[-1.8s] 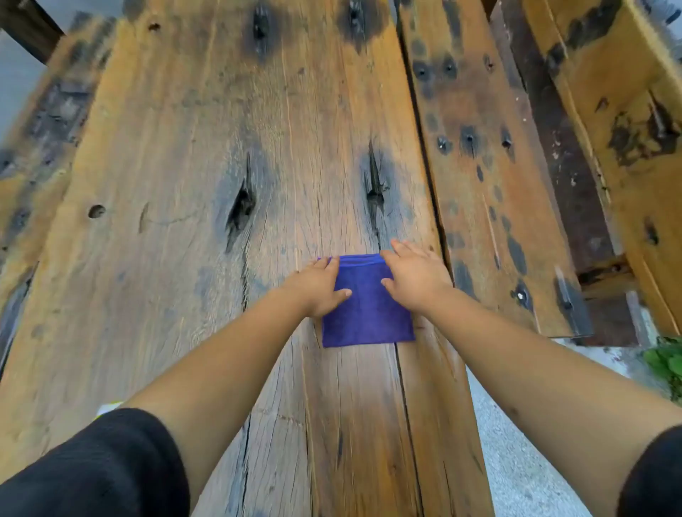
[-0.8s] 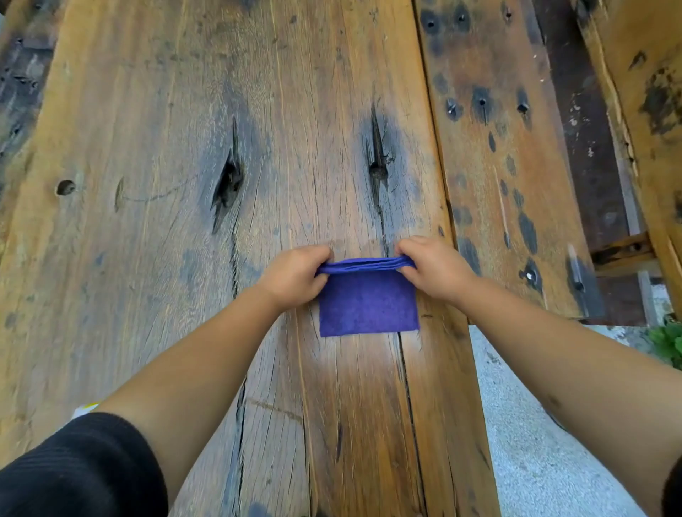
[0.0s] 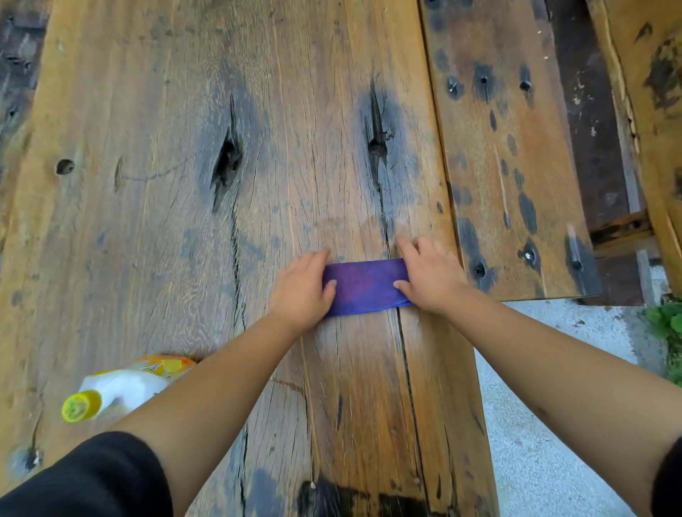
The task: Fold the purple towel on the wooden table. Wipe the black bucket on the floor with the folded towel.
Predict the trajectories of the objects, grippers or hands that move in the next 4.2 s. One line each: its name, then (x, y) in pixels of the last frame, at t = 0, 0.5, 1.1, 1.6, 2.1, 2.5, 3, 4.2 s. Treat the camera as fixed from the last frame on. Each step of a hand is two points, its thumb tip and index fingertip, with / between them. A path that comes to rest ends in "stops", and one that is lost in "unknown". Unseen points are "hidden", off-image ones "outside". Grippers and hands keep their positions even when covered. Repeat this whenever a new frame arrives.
purple towel: (367, 287) (371, 281) (487, 410) outside outside outside outside (666, 457)
left hand: (333, 283)/(326, 253) (333, 282)/(322, 280) (425, 367)/(421, 369) outside outside outside outside (610, 426)/(636, 429)
right hand: (394, 282)/(400, 249) (404, 278)/(419, 273) (550, 420)/(563, 406) outside outside outside outside (659, 454)/(680, 460)

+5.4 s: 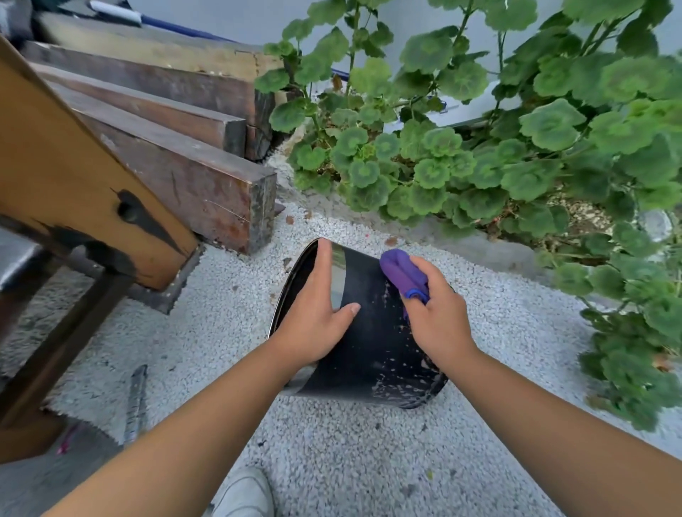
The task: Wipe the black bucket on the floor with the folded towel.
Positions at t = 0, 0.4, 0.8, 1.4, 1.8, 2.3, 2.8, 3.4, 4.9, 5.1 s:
purple towel: (404, 274) (418, 270) (382, 279) (364, 293) (376, 298) (347, 278) (389, 308) (391, 307) (293, 281) (306, 299)
black bucket with silver rim: (360, 328) (366, 322) (319, 313) (306, 299) (309, 299) (309, 300) (310, 301) (323, 299) (323, 312) (321, 310)
left hand: (360, 302)/(332, 238) (353, 284)/(344, 230) (348, 298)/(365, 250) (308, 280)/(309, 233) (321, 286)/(315, 235) (316, 280)/(307, 231) (330, 240)/(315, 253) (305, 267)/(317, 262) (279, 285)/(280, 252) (284, 265)/(269, 247)
right hand: (410, 296)/(408, 257) (415, 282)/(428, 249) (380, 295)/(392, 252) (366, 316)/(373, 276) (374, 320)/(385, 283) (342, 303)/(348, 267) (382, 328)/(393, 296) (381, 322)/(395, 293) (291, 307)/(293, 269) (310, 325)/(304, 284)

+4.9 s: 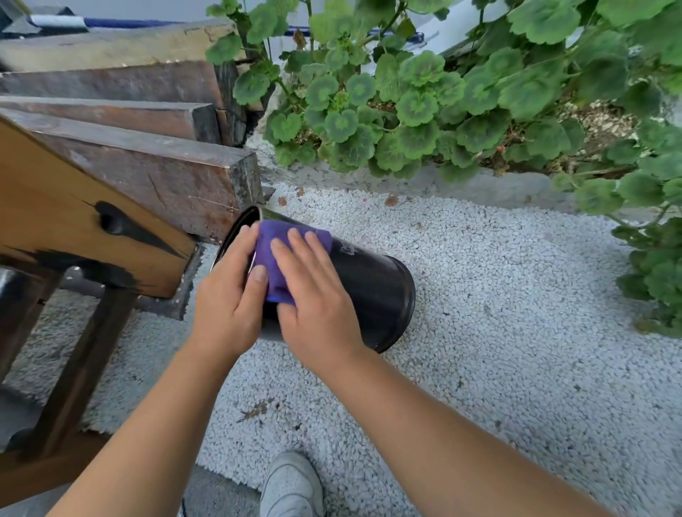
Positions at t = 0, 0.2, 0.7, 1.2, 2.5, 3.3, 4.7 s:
purple towel: (283, 256) (304, 273) (374, 288) (412, 274) (413, 277) (427, 299) (359, 276)
black bucket with silver rim: (325, 284) (323, 283) (295, 295) (312, 285) (342, 278) (348, 285) (339, 290)
left hand: (267, 262)/(264, 229) (271, 241)/(254, 227) (250, 247)/(220, 220) (256, 275)/(230, 223) (345, 257)/(318, 204) (372, 294)/(352, 223) (314, 283)/(308, 240)
right hand: (287, 285)/(282, 244) (314, 300)/(298, 258) (372, 313)/(370, 274) (396, 275)/(411, 259) (400, 291)/(414, 265) (418, 305)/(435, 286) (356, 293)/(364, 259)

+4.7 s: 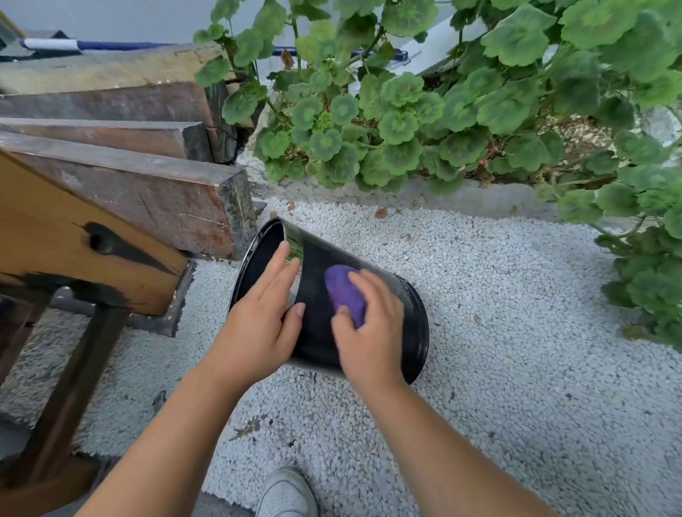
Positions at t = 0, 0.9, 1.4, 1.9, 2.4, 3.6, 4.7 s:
purple towel: (345, 291) (405, 322) (412, 329) (407, 327) (317, 306) (403, 349) (389, 294)
black bucket with silver rim: (325, 306) (329, 313) (332, 312) (339, 298) (337, 300) (333, 304) (329, 293)
left hand: (300, 301)/(294, 257) (300, 305)/(295, 263) (304, 265)/(299, 260) (333, 299)/(308, 240) (322, 287)/(297, 241) (313, 292)/(299, 237) (331, 295)/(302, 236)
right hand: (343, 309)/(350, 275) (391, 326)/(406, 311) (405, 330)/(413, 323) (390, 328)/(412, 311) (298, 321)/(315, 278) (391, 349)/(410, 324) (375, 295)/(397, 277)

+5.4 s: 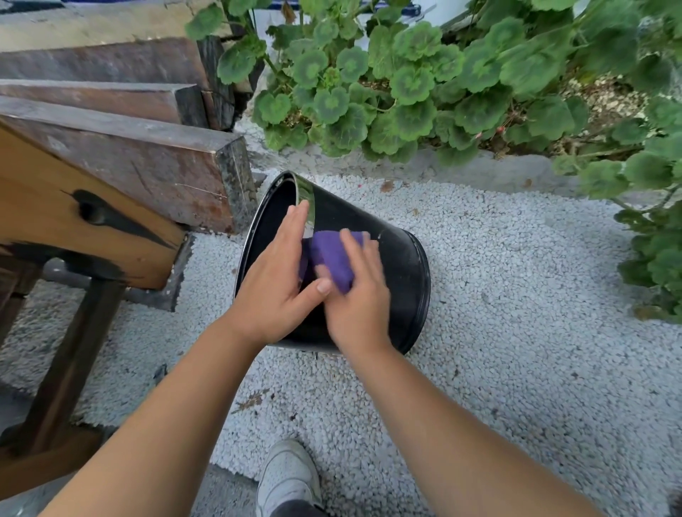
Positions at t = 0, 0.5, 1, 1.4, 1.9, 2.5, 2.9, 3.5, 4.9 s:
purple towel: (335, 257) (427, 269) (422, 326) (443, 291) (349, 253) (441, 278) (370, 248) (442, 275) (419, 268)
black bucket with silver rim: (332, 272) (332, 274) (343, 285) (347, 276) (346, 270) (346, 272) (349, 272) (354, 277) (333, 285)
left hand: (337, 275)/(306, 208) (330, 235)/(316, 206) (312, 284)/(306, 222) (351, 281)/(332, 208) (361, 280)/(332, 205) (384, 297)/(363, 220) (375, 287)/(341, 210) (359, 243)/(354, 201) (338, 279)/(295, 206)
right hand: (318, 266)/(342, 231) (417, 266)/(427, 264) (410, 322)/(429, 311) (438, 287)/(460, 283) (323, 262)/(352, 225) (429, 270)/(433, 273) (350, 249)/(374, 219) (423, 266)/(433, 265) (408, 265)/(424, 246)

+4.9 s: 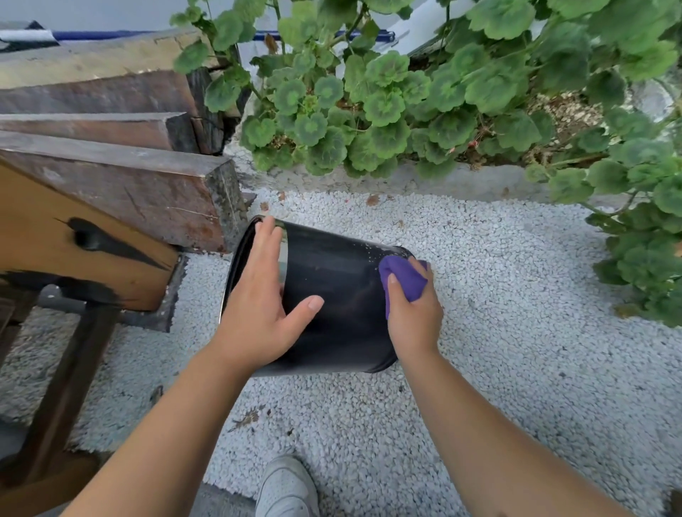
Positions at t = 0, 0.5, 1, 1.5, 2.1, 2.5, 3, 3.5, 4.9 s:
purple towel: (403, 278) (341, 263) (434, 279) (424, 310) (440, 296) (360, 274) (390, 275) (430, 292) (418, 300)
black bucket with silver rim: (318, 298) (327, 293) (328, 295) (326, 291) (334, 292) (323, 289) (316, 295) (319, 305) (316, 322)
left hand: (321, 292)/(278, 225) (348, 289)/(301, 217) (353, 275)/(299, 207) (294, 251)/(305, 237) (329, 266)/(307, 217) (315, 277)/(292, 224) (299, 284)/(283, 234) (306, 291)/(299, 257) (309, 303)/(277, 246)
right hand: (391, 276)/(406, 257) (322, 271)/(343, 236) (419, 271)/(434, 272) (411, 301)/(430, 291) (428, 288)/(440, 283) (335, 278)/(367, 246) (374, 276)/(395, 260) (416, 284)/(423, 290) (405, 298)/(416, 299)

